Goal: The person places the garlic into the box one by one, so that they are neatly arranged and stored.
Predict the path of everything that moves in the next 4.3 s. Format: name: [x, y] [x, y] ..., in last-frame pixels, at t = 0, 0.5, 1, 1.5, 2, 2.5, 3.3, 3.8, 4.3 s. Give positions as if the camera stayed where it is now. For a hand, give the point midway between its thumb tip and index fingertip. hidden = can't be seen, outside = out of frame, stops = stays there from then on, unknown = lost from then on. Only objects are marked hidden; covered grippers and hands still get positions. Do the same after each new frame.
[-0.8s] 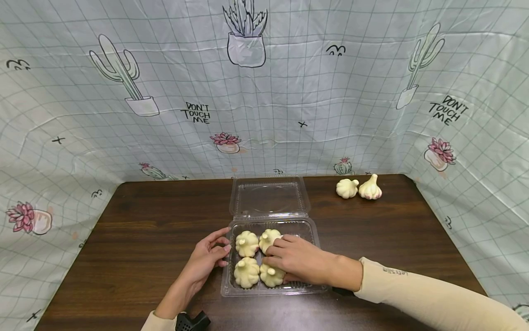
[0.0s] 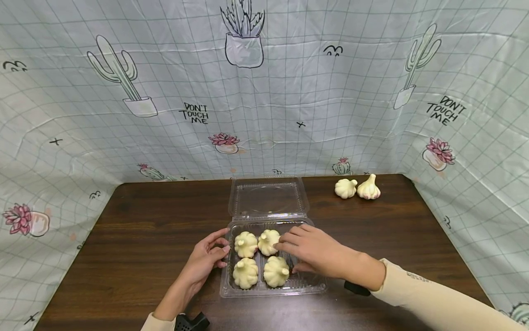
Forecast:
white garlic bulb: [369, 189] [369, 189] [369, 189] [369, 189] [369, 188] [368, 188] [374, 189] [349, 201] [312, 237]
right hand: [286, 257] [313, 238] [340, 211] [371, 188] [371, 186] [368, 187] [374, 193] [349, 205] [311, 237]

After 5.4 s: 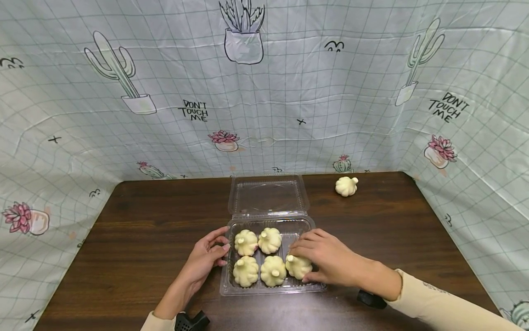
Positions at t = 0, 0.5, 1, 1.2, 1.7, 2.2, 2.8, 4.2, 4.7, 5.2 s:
right hand: [298, 265] [296, 268] [297, 270] [298, 272] [299, 271] [301, 265] [326, 211] [352, 185] [346, 182] [339, 186]

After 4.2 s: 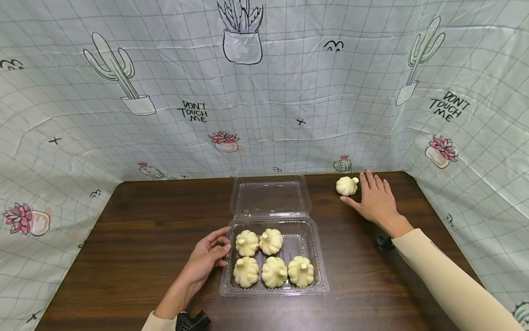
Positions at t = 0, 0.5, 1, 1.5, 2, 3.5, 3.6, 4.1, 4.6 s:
white garlic bulb: [346, 186] [346, 186] [340, 188] [334, 194] [318, 212] [296, 238] stops
right hand: [353, 185] [347, 182] [340, 185] [333, 193] [316, 211] [297, 239] stops

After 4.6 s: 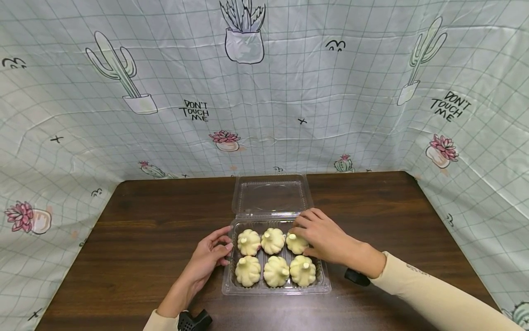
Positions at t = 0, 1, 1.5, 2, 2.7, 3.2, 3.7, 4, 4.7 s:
right hand: [298, 241] [303, 232] [317, 204] [315, 203] [311, 203] [312, 200] [315, 204] [317, 208] [322, 219]

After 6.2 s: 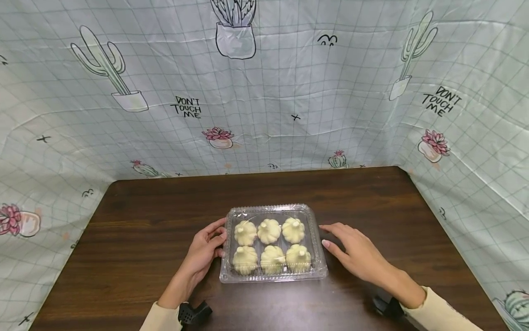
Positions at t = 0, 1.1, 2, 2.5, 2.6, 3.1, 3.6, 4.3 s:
clear plastic clamshell box: [272, 244] [270, 227] stops
left hand: [229, 225] [231, 211] [230, 228] [234, 255] [235, 258] stops
right hand: [321, 233] [313, 250] stops

